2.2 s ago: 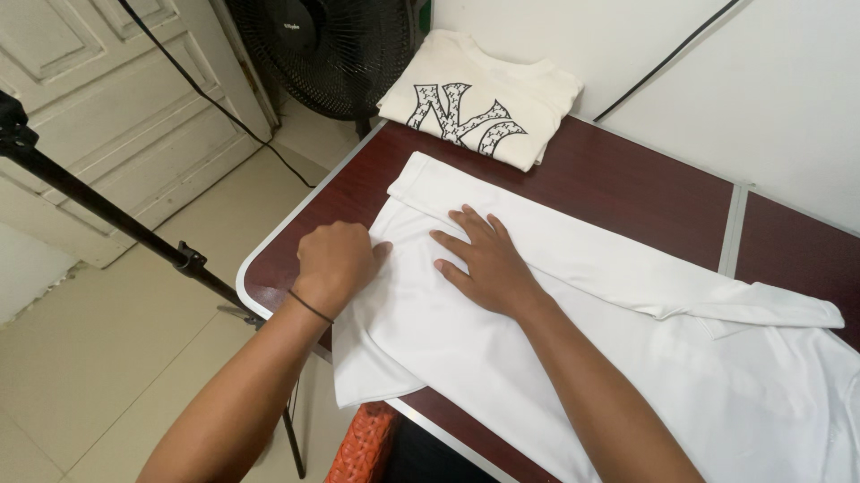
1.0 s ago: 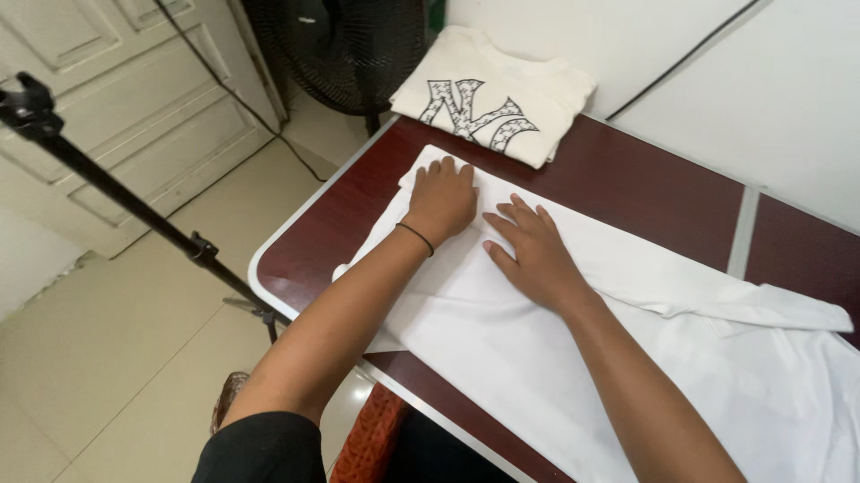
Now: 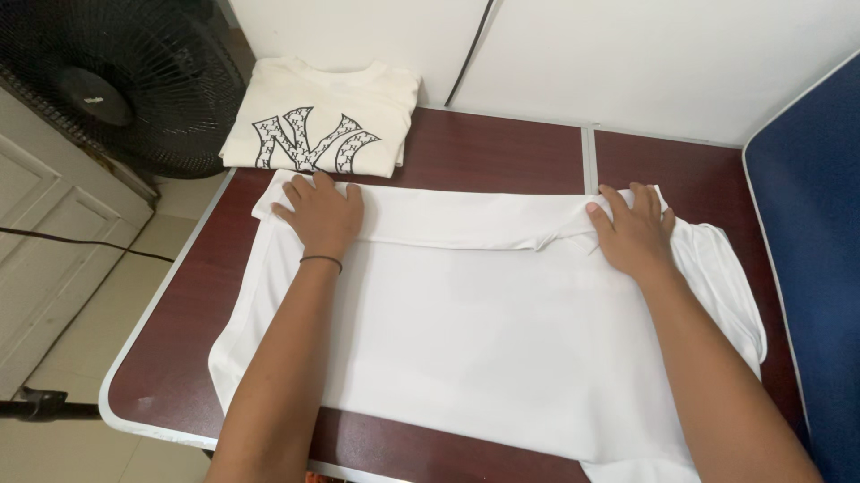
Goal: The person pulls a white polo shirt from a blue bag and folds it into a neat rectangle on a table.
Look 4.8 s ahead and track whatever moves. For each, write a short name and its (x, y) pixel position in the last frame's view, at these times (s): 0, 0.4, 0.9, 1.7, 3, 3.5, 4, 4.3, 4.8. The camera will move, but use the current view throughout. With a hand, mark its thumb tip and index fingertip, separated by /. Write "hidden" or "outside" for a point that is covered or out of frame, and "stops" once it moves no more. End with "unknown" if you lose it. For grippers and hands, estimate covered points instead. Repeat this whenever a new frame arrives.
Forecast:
white polo shirt: (490, 311) (498, 298) (497, 287) (493, 291) (500, 315) (499, 317) (508, 319) (499, 314) (494, 312)
left hand: (351, 190)/(327, 190) (315, 216)/(314, 200) (289, 272)/(258, 262) (335, 255)/(294, 219) (283, 249)/(290, 243) (277, 260)/(284, 259) (419, 238)/(413, 204) (373, 229)/(344, 191) (351, 224)/(319, 190)
right hand: (592, 208)/(603, 189) (580, 192)/(594, 170) (387, 313)/(376, 280) (389, 310)/(379, 278) (520, 263)/(500, 250) (521, 256)/(507, 252) (451, 241)/(446, 214) (488, 237)/(498, 199) (603, 210)/(633, 187)

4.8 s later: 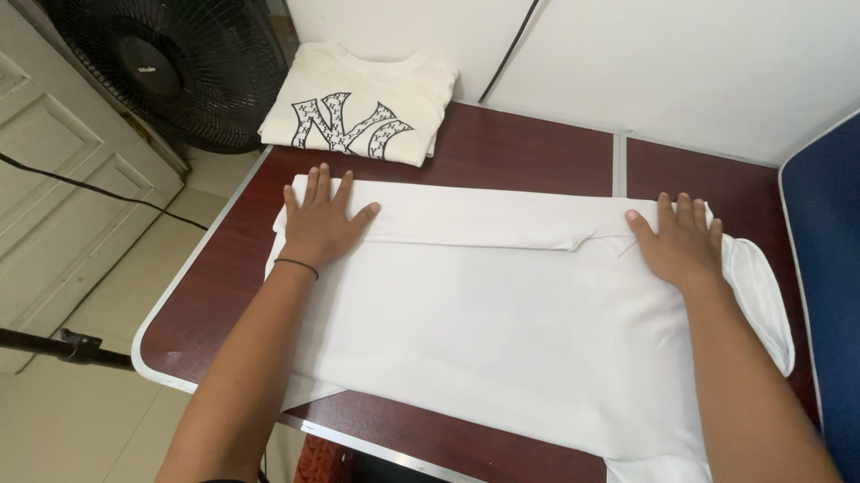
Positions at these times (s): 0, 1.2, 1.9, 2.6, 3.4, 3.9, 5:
white polo shirt: (511, 309) (509, 297) (509, 244) (521, 240) (512, 224) (518, 232) (513, 267)
left hand: (376, 207)/(347, 172) (347, 176)/(344, 170) (375, 152)/(367, 123) (445, 312)/(453, 297) (428, 272)/(451, 261) (436, 300)/(434, 288) (422, 272)/(409, 228)
right hand: (632, 215)/(666, 194) (580, 197)/(584, 189) (562, 173)/(575, 143) (555, 354)/(550, 311) (580, 296)/(564, 287) (577, 317)/(574, 310) (598, 361)/(591, 276)

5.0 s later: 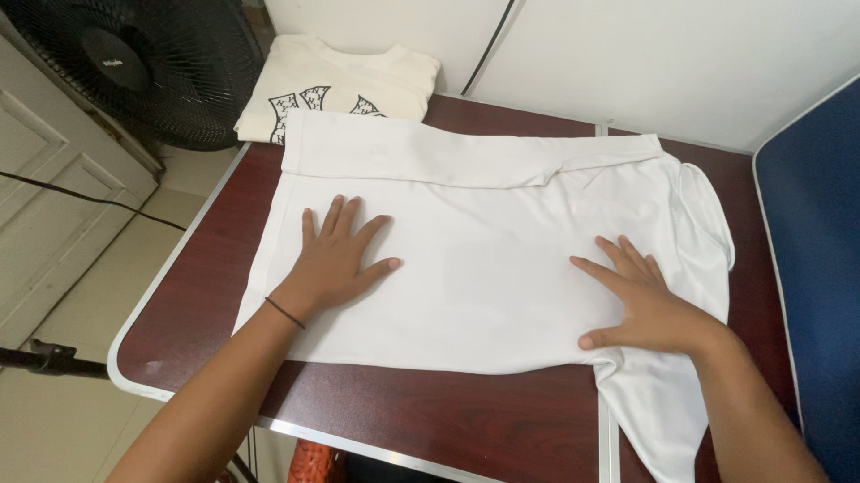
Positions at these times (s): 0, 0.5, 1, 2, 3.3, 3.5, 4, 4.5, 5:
white polo shirt: (490, 252) (486, 244) (488, 262) (469, 212) (483, 202) stops
left hand: (399, 262)/(385, 218) (384, 146)/(375, 123) (343, 132)/(343, 117) (383, 122)/(369, 88) (531, 282)/(526, 279) (532, 278)/(526, 275) (531, 276)/(521, 276) (533, 285)/(524, 281) (531, 293)/(528, 278)
right hand: (578, 342)/(570, 258) (533, 178)/(539, 152) (539, 160)/(537, 131) (505, 142)/(516, 114) (612, 322)/(610, 309) (635, 298)/(622, 288) (597, 323)/(599, 291) (620, 295)/(624, 303) (601, 327)/(612, 330)

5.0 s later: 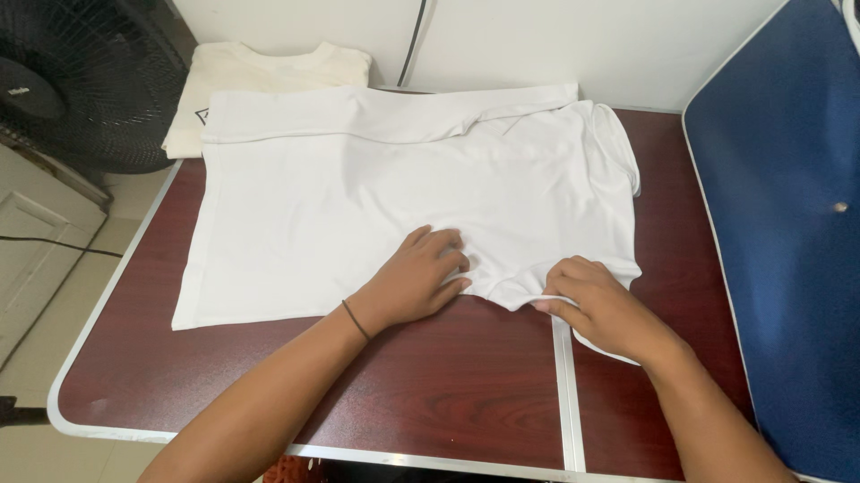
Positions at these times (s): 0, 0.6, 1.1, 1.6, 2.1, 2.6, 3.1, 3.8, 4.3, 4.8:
left hand: (467, 284)/(464, 270) (480, 317)/(496, 305) (498, 352)/(500, 312) (510, 367)/(518, 337) (527, 368)/(549, 342) (510, 355)/(515, 341) (526, 304)/(518, 305) (499, 193)/(494, 216) (496, 237)/(494, 221) (499, 253)/(501, 227)
right hand: (537, 308)/(550, 309) (539, 334)/(537, 302) (560, 332)/(561, 304) (593, 346)/(586, 324) (613, 332)/(601, 323) (581, 396)/(584, 343) (583, 339)/(586, 330) (548, 228)/(545, 181) (552, 190)/(558, 180) (556, 191)/(563, 177)

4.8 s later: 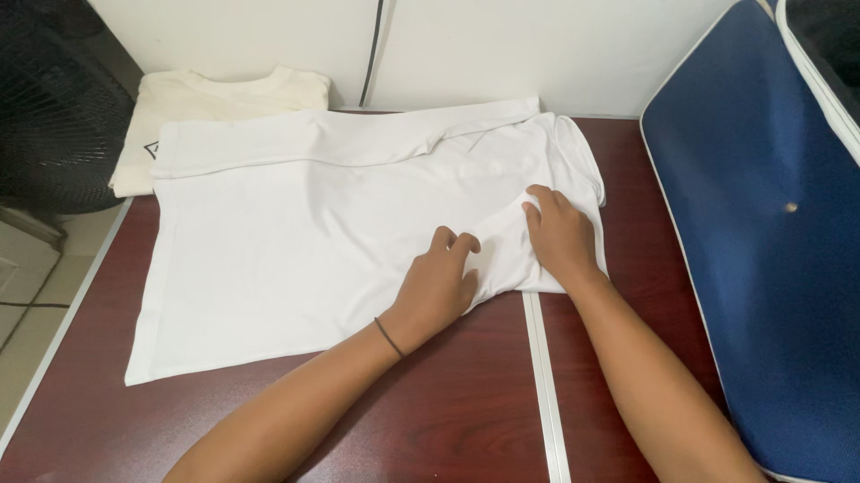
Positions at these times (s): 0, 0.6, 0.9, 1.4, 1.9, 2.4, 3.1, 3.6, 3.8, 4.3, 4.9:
left hand: (472, 274)/(473, 248) (479, 288)/(478, 275) (475, 281)/(468, 251) (447, 263)/(460, 243) (480, 306)/(482, 260) (469, 302)/(462, 259) (466, 313)/(451, 260) (365, 281)/(347, 235) (327, 270)/(298, 229) (430, 259)/(414, 215) (291, 263)/(270, 223)
right hand: (527, 207)/(532, 192) (525, 207)/(530, 197) (520, 204)/(519, 193) (519, 195)/(511, 188) (510, 199)/(512, 194) (510, 207)/(510, 203) (490, 256)/(483, 220) (498, 255)/(489, 217) (496, 256)/(489, 217) (486, 264)/(486, 216) (489, 268)/(490, 217)

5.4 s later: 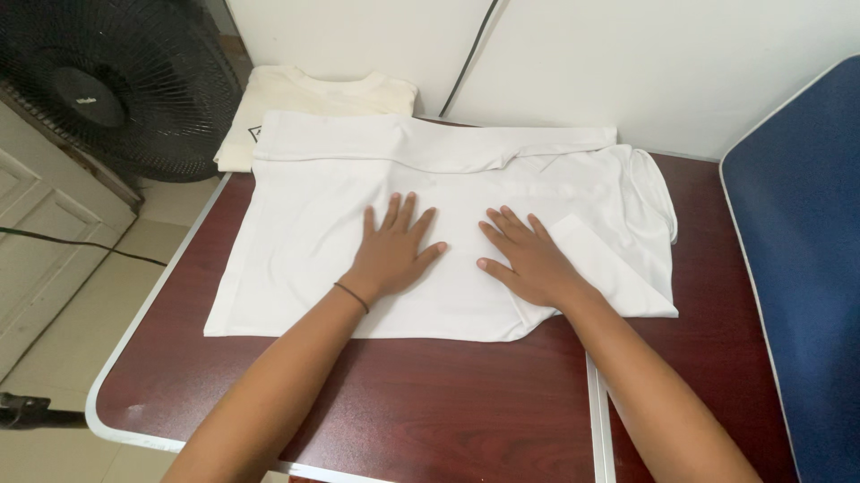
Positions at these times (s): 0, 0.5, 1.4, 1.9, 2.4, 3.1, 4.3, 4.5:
white polo shirt: (450, 231) (455, 236) (457, 228) (465, 231) (458, 229) (464, 224) (449, 187) (445, 186)
left hand: (445, 247)/(430, 209) (358, 249)/(343, 217) (300, 245)/(256, 232) (304, 265)/(253, 237) (259, 271)/(255, 247) (218, 272)/(251, 241) (257, 182)/(252, 193) (256, 189)/(246, 203)
right hand: (481, 263)/(483, 224) (514, 251)/(511, 226) (619, 307)/(585, 282) (625, 292)/(590, 279) (625, 277)/(603, 273) (632, 267)/(619, 268) (597, 211)/(589, 219) (570, 204)/(575, 223)

